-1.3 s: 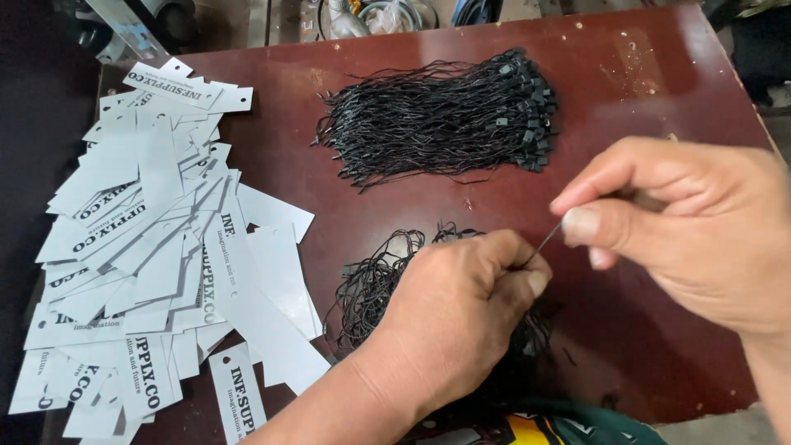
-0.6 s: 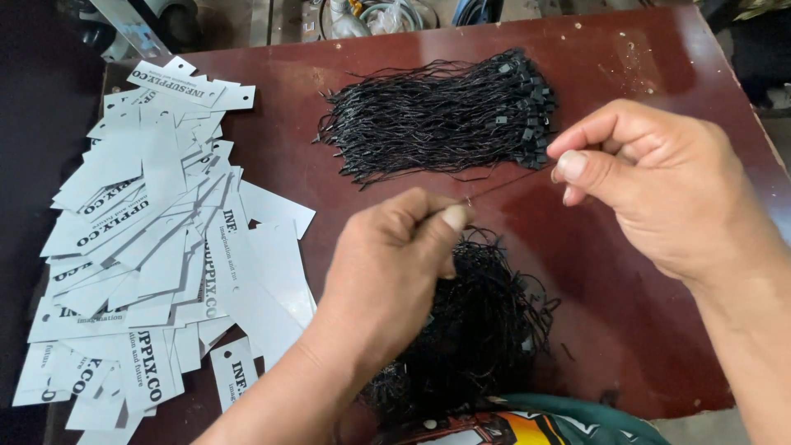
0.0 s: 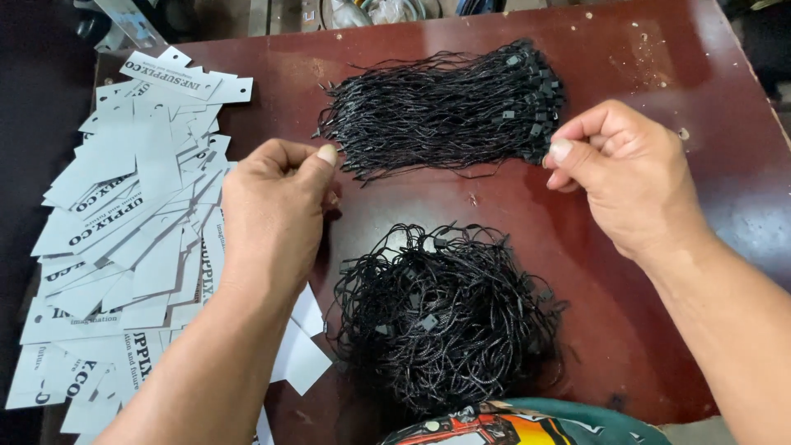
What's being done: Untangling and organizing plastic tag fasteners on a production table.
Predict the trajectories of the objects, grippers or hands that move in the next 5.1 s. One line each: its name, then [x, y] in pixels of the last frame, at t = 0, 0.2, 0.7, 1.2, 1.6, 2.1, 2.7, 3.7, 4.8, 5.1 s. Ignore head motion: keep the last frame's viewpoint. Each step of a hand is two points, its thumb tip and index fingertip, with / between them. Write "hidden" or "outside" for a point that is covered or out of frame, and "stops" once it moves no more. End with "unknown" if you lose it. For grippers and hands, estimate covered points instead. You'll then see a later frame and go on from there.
black string tag fastener: [442, 158] [442, 112] [443, 92] [443, 96] hidden hidden hidden hidden hidden hidden
black string tag fastener: hidden hidden hidden hidden hidden hidden [513, 241] [466, 117] hidden hidden
left hand: [330, 149]/[331, 171] [322, 111]/[330, 129] [332, 101]/[333, 112] [333, 111]/[340, 116] [313, 97]/[311, 84] [448, 243]/[452, 241] [547, 281]/[527, 194] [351, 121]/[347, 149] [389, 140]/[384, 102] [458, 232]/[467, 221]
right hand: [551, 147]/[560, 143] [558, 104]/[562, 103] [552, 73]/[553, 71] [553, 75]/[546, 73] [569, 152]/[564, 140] [531, 283]/[529, 280] [565, 251]/[555, 242] [579, 92]/[589, 92] [532, 285]/[527, 279] [549, 272]/[541, 268]

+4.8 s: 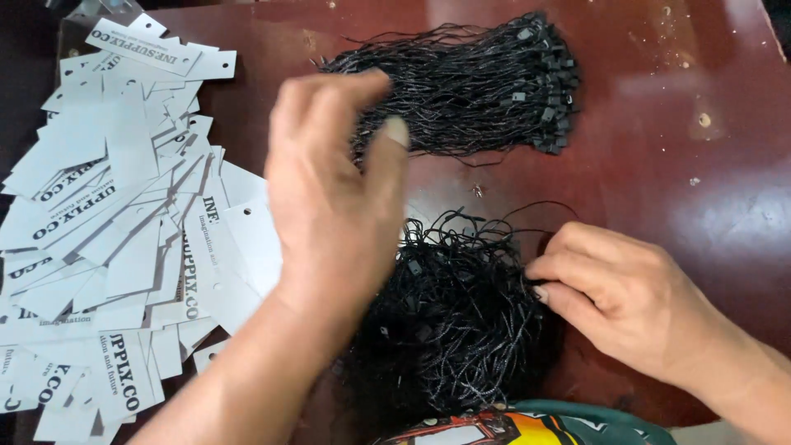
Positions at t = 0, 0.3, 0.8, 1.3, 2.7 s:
black string tag fastener: hidden hidden [511, 234] [610, 187] [455, 72]
left hand: [384, 126]/[379, 81] [460, 229]/[470, 217] [462, 240]/[461, 229] [485, 248]/[466, 264] [347, 78]/[333, 91]
right hand: [537, 283]/[532, 276] [556, 270]/[547, 266] [557, 239]/[560, 240] [730, 139]/[733, 133] [567, 52]/[568, 50]

